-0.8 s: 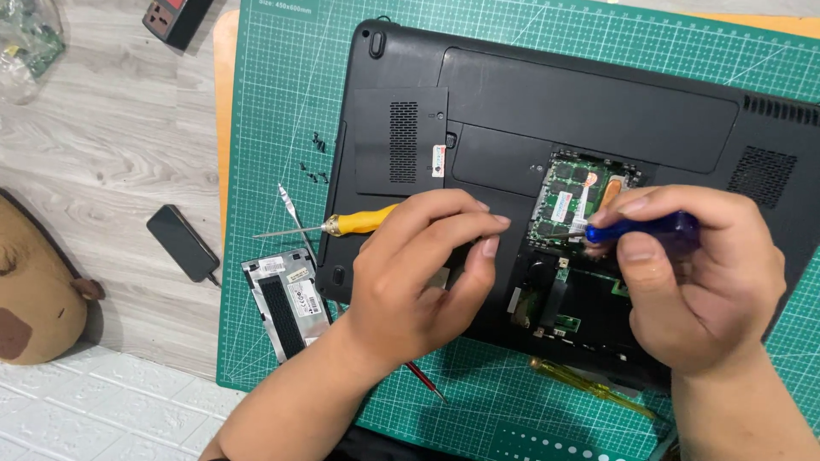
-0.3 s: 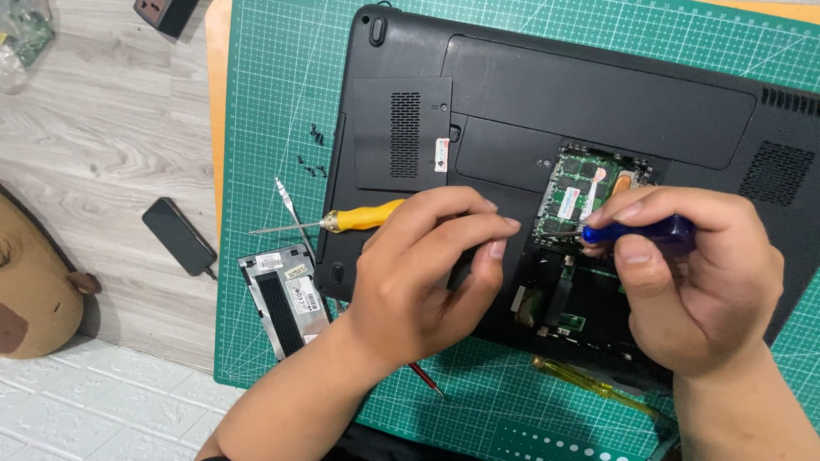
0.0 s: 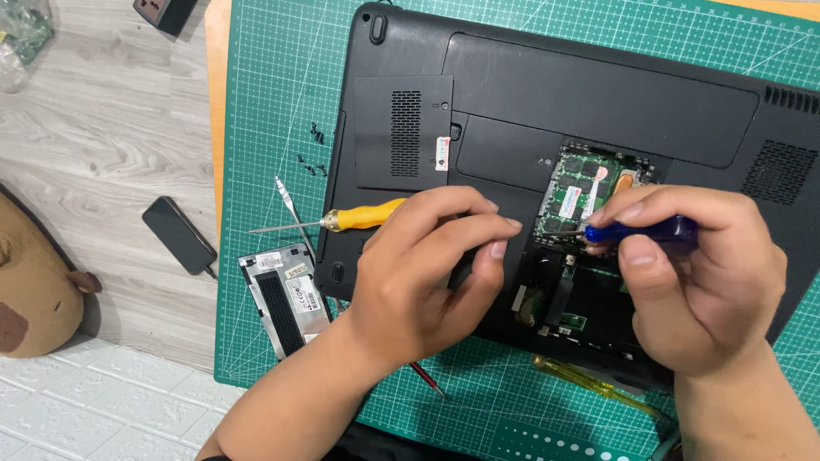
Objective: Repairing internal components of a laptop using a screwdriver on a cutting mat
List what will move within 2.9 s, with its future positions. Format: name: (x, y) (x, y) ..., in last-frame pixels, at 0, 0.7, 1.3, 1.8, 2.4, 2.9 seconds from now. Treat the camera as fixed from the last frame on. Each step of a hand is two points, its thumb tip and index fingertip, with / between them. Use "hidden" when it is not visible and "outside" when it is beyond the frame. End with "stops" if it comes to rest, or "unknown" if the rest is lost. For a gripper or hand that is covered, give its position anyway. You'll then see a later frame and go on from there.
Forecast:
blue-handled screwdriver: (623, 233) (615, 243) (606, 259) (594, 271) (632, 290) (647, 293)
left hand: (489, 236)/(511, 227) (489, 235)/(511, 227) (487, 236)/(509, 227) (495, 258)/(520, 256) (519, 256)/(527, 244) (519, 256)/(531, 253)
right hand: (637, 234)/(636, 215) (624, 249)/(623, 232) (615, 266)/(618, 252) (591, 279)/(591, 261) (659, 316)/(660, 293) (681, 317)/(685, 296)

